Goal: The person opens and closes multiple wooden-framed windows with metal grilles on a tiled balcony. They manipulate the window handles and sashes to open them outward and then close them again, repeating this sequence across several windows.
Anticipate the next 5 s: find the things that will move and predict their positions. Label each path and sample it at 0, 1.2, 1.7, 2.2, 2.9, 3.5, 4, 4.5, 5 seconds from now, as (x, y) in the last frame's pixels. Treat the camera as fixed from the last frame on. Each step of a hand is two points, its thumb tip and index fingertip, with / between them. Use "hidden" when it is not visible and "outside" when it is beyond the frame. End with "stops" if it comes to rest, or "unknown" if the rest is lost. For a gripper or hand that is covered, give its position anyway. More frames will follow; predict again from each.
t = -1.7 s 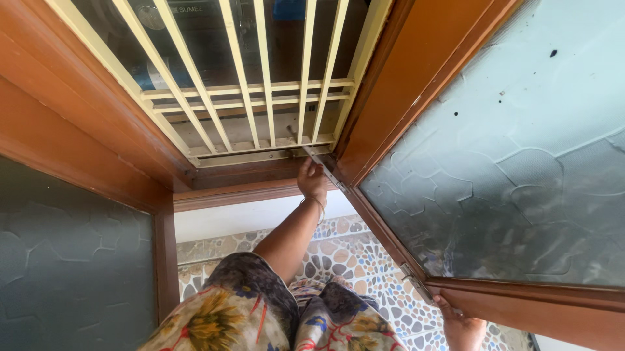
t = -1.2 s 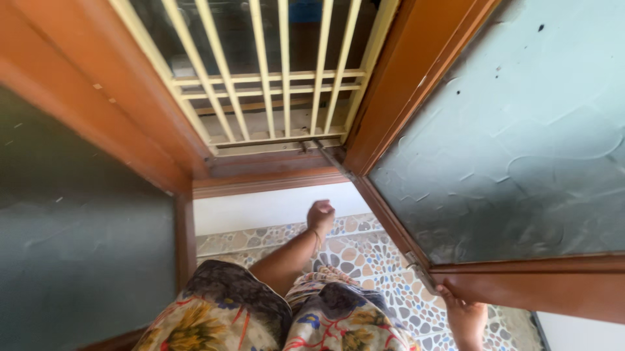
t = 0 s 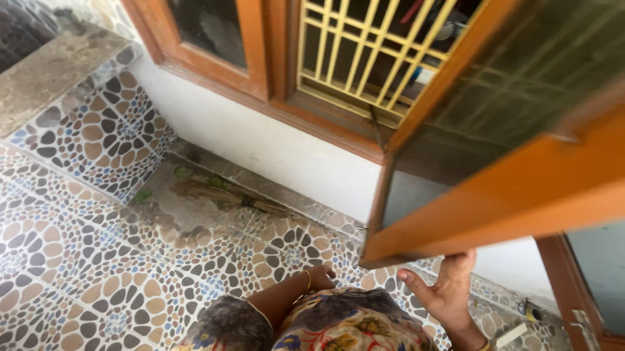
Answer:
wooden window sash with frosted glass: (596, 283) (596, 283) (623, 186) (585, 167) outside (544, 55) (496, 13) outside outside
wooden window sash with frosted glass: (498, 137) (302, 43) (254, 23) (262, 29) outside stops
left hand: (335, 287)/(334, 276) (273, 218)/(270, 174) (265, 205)/(267, 201) (285, 218)/(285, 213) (409, 276)/(454, 223) (413, 197)/(426, 167) (381, 150)/(390, 127) (415, 270)/(445, 239) (388, 279)/(413, 267)
right hand: (405, 270)/(453, 234) (565, 268)/(605, 286) (574, 260)/(612, 282) (472, 239)/(512, 249) (443, 250)/(476, 245) (383, 198)/(437, 174) (362, 156)/(412, 131) (435, 254)/(464, 238) (567, 281)/(613, 278)

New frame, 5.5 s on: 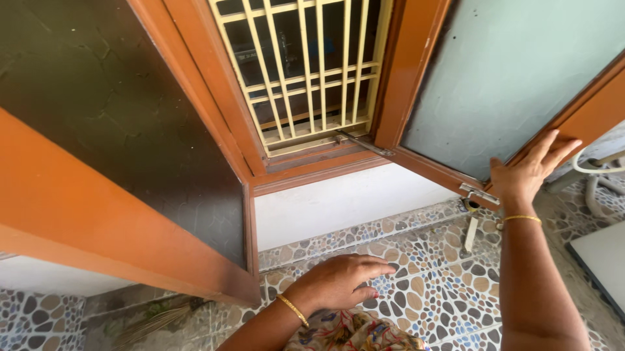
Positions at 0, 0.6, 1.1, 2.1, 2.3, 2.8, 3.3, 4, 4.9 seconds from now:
wooden window sash with frosted glass: (508, 88) (509, 103) (484, 121) (484, 121) (484, 121) (484, 121) hidden hidden hidden
wooden window sash with frosted glass: (117, 151) (117, 151) (125, 144) (288, 119) (293, 114) (395, 113) (395, 113) (395, 113) hidden
wooden window sash with frosted glass: outside outside outside outside outside outside outside outside (86, 66)
left hand: (376, 297)/(392, 272) (354, 299)/(366, 295) (226, 271)/(139, 262) (344, 260)/(350, 215) (348, 258)/(352, 215) (350, 277)/(352, 228) (318, 248)/(305, 205) (252, 209)/(234, 167) (243, 237)/(197, 211)
right hand: (492, 164)/(559, 132) (472, 177)/(507, 158) (261, 302)/(251, 241) (353, 234)/(358, 211) (354, 234)/(358, 210) (353, 254)/(354, 233) (312, 225)/(304, 210) (235, 152)/(237, 128) (241, 236)/(236, 221)

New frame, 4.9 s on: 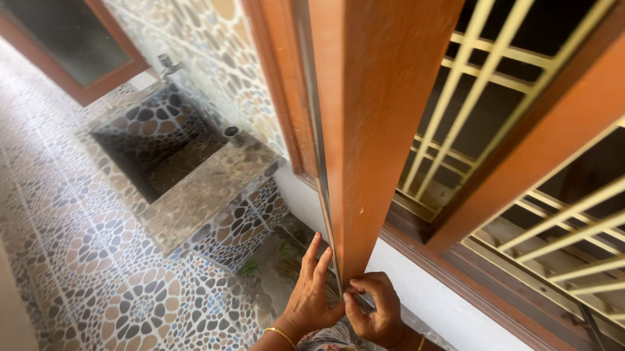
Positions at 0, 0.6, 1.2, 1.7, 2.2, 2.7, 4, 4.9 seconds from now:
wooden window sash with frosted glass: (361, 137) (359, 198) (394, 170) (412, 215) (376, 265) stops
wooden window sash with frosted glass: (68, 44) (68, 44) (68, 44) (68, 44) (68, 44) (68, 44) outside outside
left hand: (349, 294)/(330, 245) (326, 346)/(317, 291) outside/(281, 339) outside/(278, 346) (182, 323)/(196, 301) (66, 228)/(63, 210) (58, 98)/(65, 86) (105, 27)/(111, 4)
right hand: (348, 293)/(355, 279) (326, 277)/(347, 291) (310, 234)/(322, 244) (322, 306)/(331, 323) (192, 282)/(190, 277) (46, 204)/(32, 194) (97, 22)/(101, 6) outside

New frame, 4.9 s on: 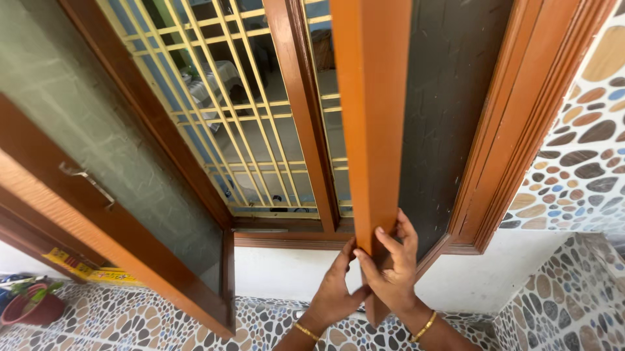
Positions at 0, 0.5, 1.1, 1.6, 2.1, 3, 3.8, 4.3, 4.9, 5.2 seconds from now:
wooden window sash with frosted glass: (415, 137) (393, 88) (405, 78) (403, 78) (410, 86) outside outside outside outside outside
left hand: (372, 290)/(351, 244) (326, 197)/(323, 181) (329, 184)/(307, 154) (326, 186)/(304, 156) (346, 243)/(339, 224) outside outside outside outside outside
right hand: (358, 252)/(378, 229) (311, 176)/(348, 140) (322, 167)/(361, 138) (320, 171)/(358, 140) (334, 233)/(375, 193) outside outside outside outside outside

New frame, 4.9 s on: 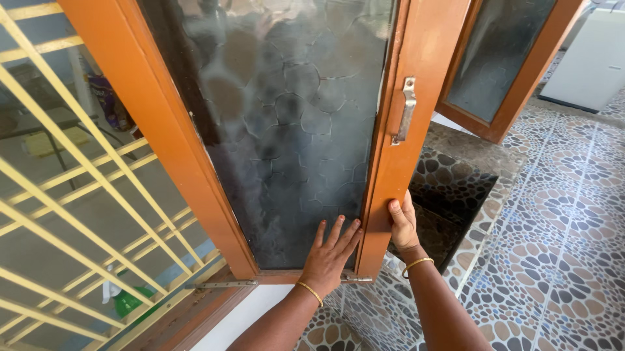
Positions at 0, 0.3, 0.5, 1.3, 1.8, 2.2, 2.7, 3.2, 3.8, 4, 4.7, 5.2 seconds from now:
wooden window sash with frosted glass: (293, 137) (312, 145) (317, 141) (167, 322) stops
left hand: (335, 256)/(361, 229) (352, 284)/(355, 239) (329, 307)/(331, 258) outside outside unknown
right hand: (393, 198)/(388, 185) (393, 225)/(415, 208) (338, 265)/(333, 251) outside unknown

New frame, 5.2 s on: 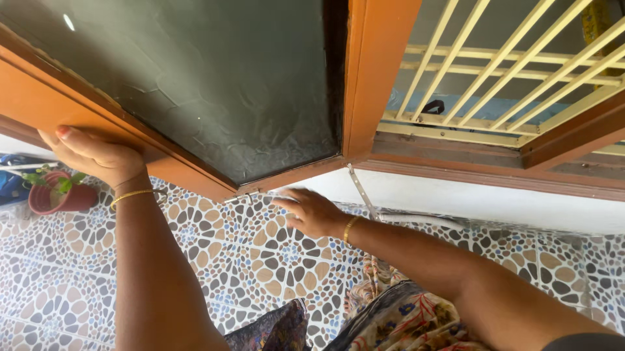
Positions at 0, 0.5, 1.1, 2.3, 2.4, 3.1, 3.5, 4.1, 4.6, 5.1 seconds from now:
wooden window sash with frosted glass: (205, 83) (219, 87) (195, 88) (167, 109) (163, 113) (230, 113) (409, 14) outside outside outside
metal window stay bar: (362, 192) (378, 172) (399, 147) (391, 138) (391, 138) (391, 138) hidden hidden hidden hidden
left hand: (62, 132)/(57, 107) (71, 130)/(44, 110) (61, 161)/(37, 136) (94, 226)/(56, 205) (113, 251)/(81, 226) (385, 260)/(330, 260) (522, 167)/(527, 119) (550, 76)/(572, 16) (572, 40)/outside (567, 42)/outside
right hand: (287, 224)/(273, 200) (399, 173)/(397, 170) (381, 152)/(379, 152) (341, 190)/(338, 189) (337, 191)/(333, 188) (357, 239)/(344, 211) (502, 197)/(510, 154) (591, 33)/outside outside outside

